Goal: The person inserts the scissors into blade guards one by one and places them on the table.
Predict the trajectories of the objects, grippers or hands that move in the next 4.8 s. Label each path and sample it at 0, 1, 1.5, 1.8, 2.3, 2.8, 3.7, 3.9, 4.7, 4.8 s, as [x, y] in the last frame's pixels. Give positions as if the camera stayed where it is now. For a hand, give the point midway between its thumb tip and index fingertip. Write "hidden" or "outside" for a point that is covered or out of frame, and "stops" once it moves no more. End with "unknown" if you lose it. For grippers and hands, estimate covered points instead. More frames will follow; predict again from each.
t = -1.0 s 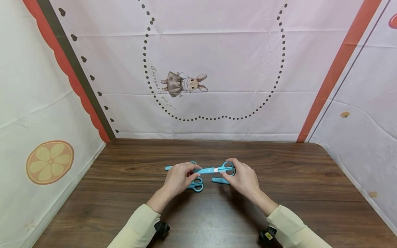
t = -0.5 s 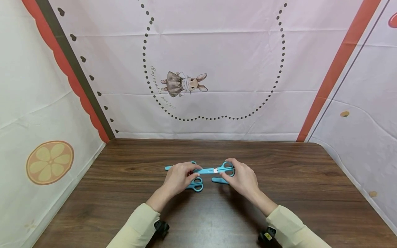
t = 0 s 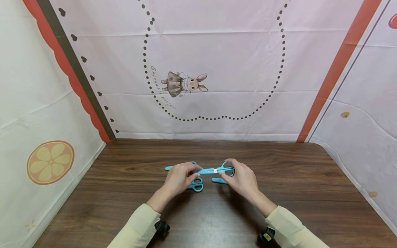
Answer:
light blue blade guard: [206, 171] [208, 171] [208, 172] [207, 173] [207, 173] [207, 173] [209, 171] [209, 171] [210, 164] [211, 164]
left hand: [198, 173] [201, 173] [201, 174] [201, 175] [200, 174] [201, 174] [202, 173] [202, 172] [204, 165] [204, 164]

